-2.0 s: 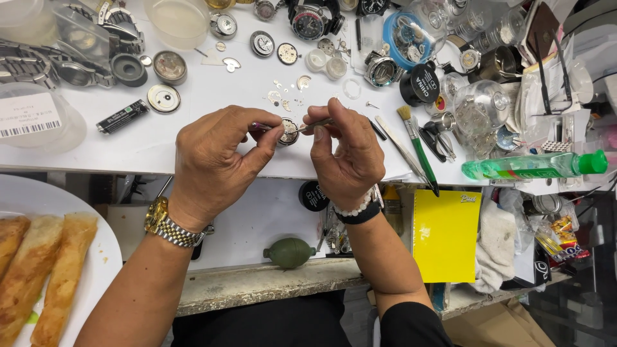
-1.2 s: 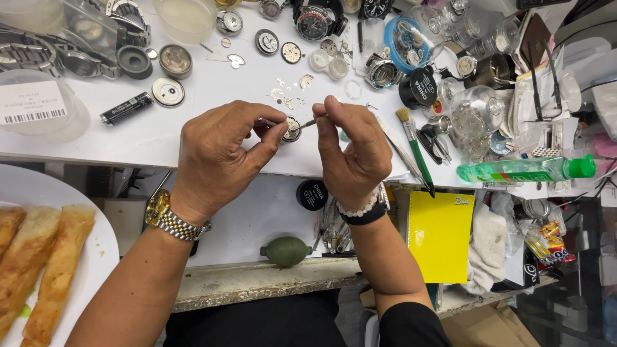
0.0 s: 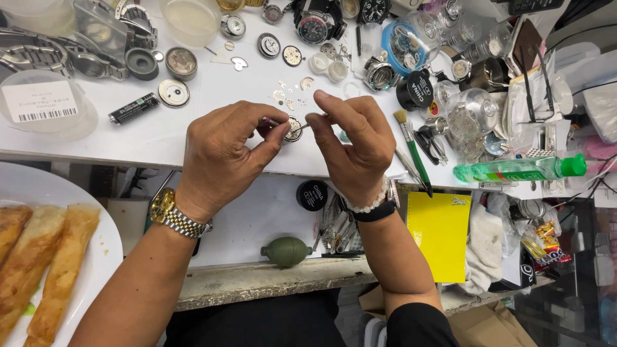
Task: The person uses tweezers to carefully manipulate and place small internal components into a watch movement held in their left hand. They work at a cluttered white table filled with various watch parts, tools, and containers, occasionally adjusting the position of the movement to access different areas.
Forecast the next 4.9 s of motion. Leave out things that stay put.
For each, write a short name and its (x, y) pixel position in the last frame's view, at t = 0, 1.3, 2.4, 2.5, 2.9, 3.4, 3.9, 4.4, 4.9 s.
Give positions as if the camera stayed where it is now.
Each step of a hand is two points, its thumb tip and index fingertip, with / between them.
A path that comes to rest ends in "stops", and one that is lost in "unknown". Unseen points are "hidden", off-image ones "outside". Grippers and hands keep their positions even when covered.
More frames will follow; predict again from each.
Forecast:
small metal screwdriver: (308, 123) (316, 120) (314, 121) (314, 122) (313, 121) (307, 125) (312, 123) (349, 118) (369, 145)
right hand: (314, 115)/(325, 96) (324, 119)/(327, 93) (323, 123)/(325, 101) (323, 123)/(327, 101) (322, 121)/(325, 99) (320, 123)/(322, 103) (315, 123)/(327, 97) (342, 119)/(368, 93) (362, 140)/(367, 136)

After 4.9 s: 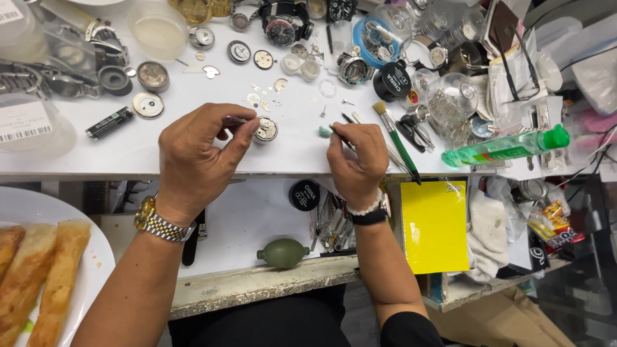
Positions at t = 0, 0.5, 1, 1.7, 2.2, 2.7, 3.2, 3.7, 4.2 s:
right hand: (335, 133)/(337, 128) (352, 136)/(350, 128) (349, 138)/(345, 130) (352, 138)/(344, 132) (354, 136)/(345, 125) (347, 136)/(339, 126) stops

